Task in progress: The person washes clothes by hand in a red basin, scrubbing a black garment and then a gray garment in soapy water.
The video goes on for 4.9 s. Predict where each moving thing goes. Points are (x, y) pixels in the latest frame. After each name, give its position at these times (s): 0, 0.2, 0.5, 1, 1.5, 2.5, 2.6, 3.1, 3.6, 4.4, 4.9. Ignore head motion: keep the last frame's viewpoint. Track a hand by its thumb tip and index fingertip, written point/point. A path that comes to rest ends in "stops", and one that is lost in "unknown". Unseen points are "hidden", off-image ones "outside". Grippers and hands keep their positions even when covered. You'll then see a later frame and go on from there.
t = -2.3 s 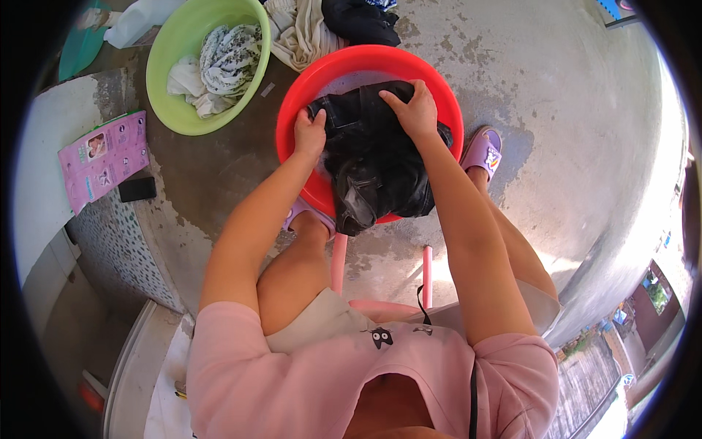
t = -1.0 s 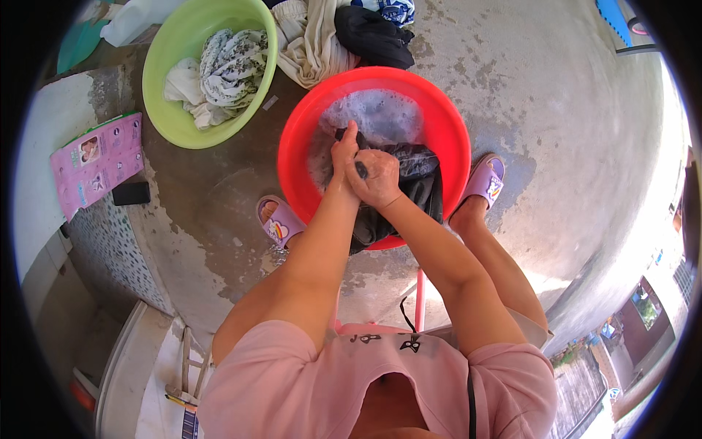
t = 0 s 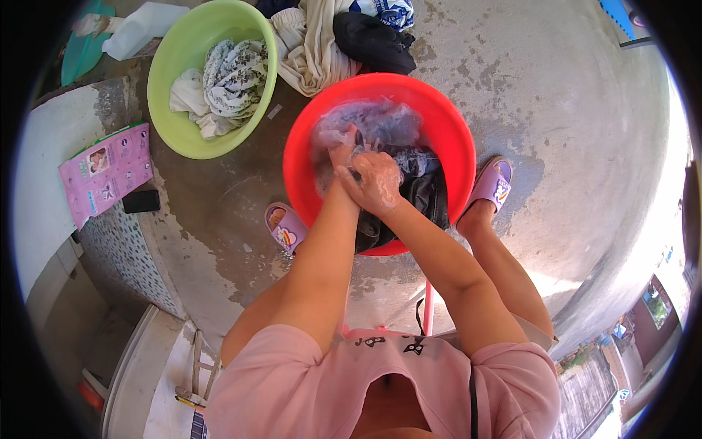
black garment: (404, 192) (399, 196) (396, 191) (385, 197) (396, 189) (360, 209) (363, 208) (351, 194) (361, 201) (380, 205) (376, 200)
left hand: (350, 127)/(356, 124) (366, 129)/(374, 131) (362, 133)/(373, 137) (353, 162)/(346, 158) (343, 131)/(361, 129) (314, 202)/(332, 181) (292, 201)/(318, 175) (285, 196)/(320, 176) (277, 250)/(325, 211) (278, 200)/(304, 184) (311, 217)/(317, 185)
right hand: (345, 168)/(356, 164) (375, 122)/(380, 133) (373, 135)/(383, 146) (369, 141)/(377, 120) (349, 154)/(355, 154) (406, 173)/(406, 159) (432, 165)/(430, 156) (394, 128)/(392, 127) (433, 161)/(441, 145) (469, 211)/(463, 196) (425, 248)/(438, 223)

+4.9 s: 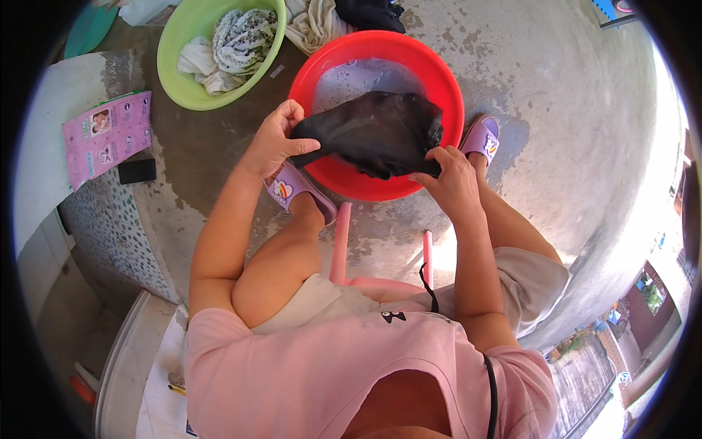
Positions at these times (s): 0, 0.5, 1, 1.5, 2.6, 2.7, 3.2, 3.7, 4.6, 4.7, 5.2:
black garment: (373, 132) (381, 164) (374, 115) (372, 142) (387, 139) (390, 138) (379, 144) (388, 136) (379, 144) (378, 144) (389, 135)
left hand: (313, 146)/(318, 120) (318, 199)/(317, 185) (339, 94)/(336, 91) (350, 97)/(337, 95) (343, 92)/(355, 93) (359, 91)/(370, 94) (344, 112)/(333, 109) (348, 95)/(352, 91) (339, 110)/(332, 117) (339, 110)/(333, 115) (351, 91)/(358, 93)
right hand: (421, 180)/(432, 155) (437, 201)/(448, 197) (395, 68)/(412, 60) (369, 95)/(376, 80) (349, 104)/(357, 108) (366, 87)/(375, 93) (370, 96)/(377, 86) (349, 104)/(355, 97) (367, 94)/(367, 83) (367, 94)/(367, 83) (360, 86)/(369, 97)

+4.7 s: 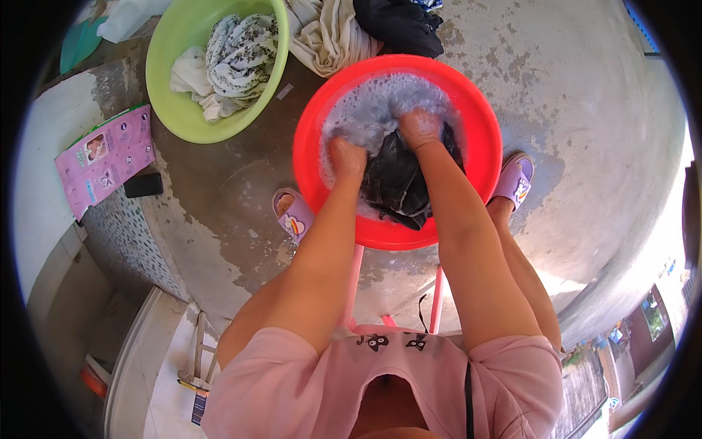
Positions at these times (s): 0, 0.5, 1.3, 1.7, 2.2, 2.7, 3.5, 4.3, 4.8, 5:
black garment: (400, 176) (413, 177) (400, 174) (417, 173) (402, 194) (387, 192) (407, 218) (399, 316) (411, 258) (408, 305)
left hand: (358, 132)/(352, 137) (373, 118)/(382, 117) (356, 142)/(351, 139) (358, 110)/(369, 105) (366, 137)/(359, 163) (350, 178)/(343, 171) (318, 175)/(328, 182) (282, 349)/(268, 336) (318, 282)/(335, 279) (323, 353)/(324, 352)
right hand: (392, 118)/(392, 104) (383, 121)/(393, 133) (397, 115)/(402, 101) (365, 153)/(369, 147) (450, 142)/(447, 168) (441, 197)/(446, 197) (502, 228)/(497, 217) (539, 300)/(525, 299) (459, 298)/(474, 282) (472, 334)/(484, 335)

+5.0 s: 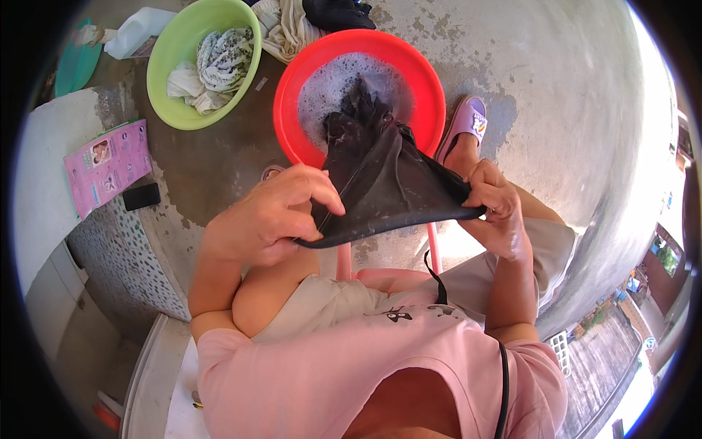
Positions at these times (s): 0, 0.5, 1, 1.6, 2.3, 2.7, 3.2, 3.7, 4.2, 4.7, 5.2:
black garment: (380, 176) (370, 208) (353, 125) (366, 148) (378, 136) (363, 133) (377, 137) (376, 136) (365, 146) (379, 132) (369, 132)
left hand: (312, 241)/(311, 233) (277, 253)/(280, 250) (312, 88)/(306, 89) (325, 94)/(314, 98) (325, 98)/(342, 101) (324, 101)/(310, 105) (320, 87)/(324, 84) (328, 98)/(344, 99) (326, 119)/(319, 119) (325, 91)/(338, 89) (329, 92)/(334, 96)
right hand: (459, 216)/(470, 211) (495, 239)/(501, 226) (378, 59)/(390, 55) (352, 88)/(348, 77) (326, 103)/(337, 112) (347, 80)/(361, 68) (331, 113)/(328, 106) (334, 98)/(343, 108) (347, 88)/(356, 83) (326, 100)/(331, 99) (347, 71)/(362, 75)

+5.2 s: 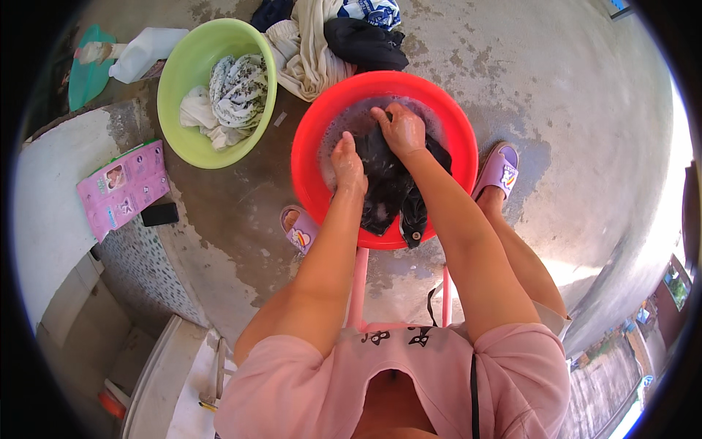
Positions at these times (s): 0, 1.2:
black garment: (393, 181) (404, 195)
left hand: (352, 133)/(358, 135) (369, 131)/(383, 137)
right hand: (373, 112)/(390, 115) (385, 130)/(392, 142)

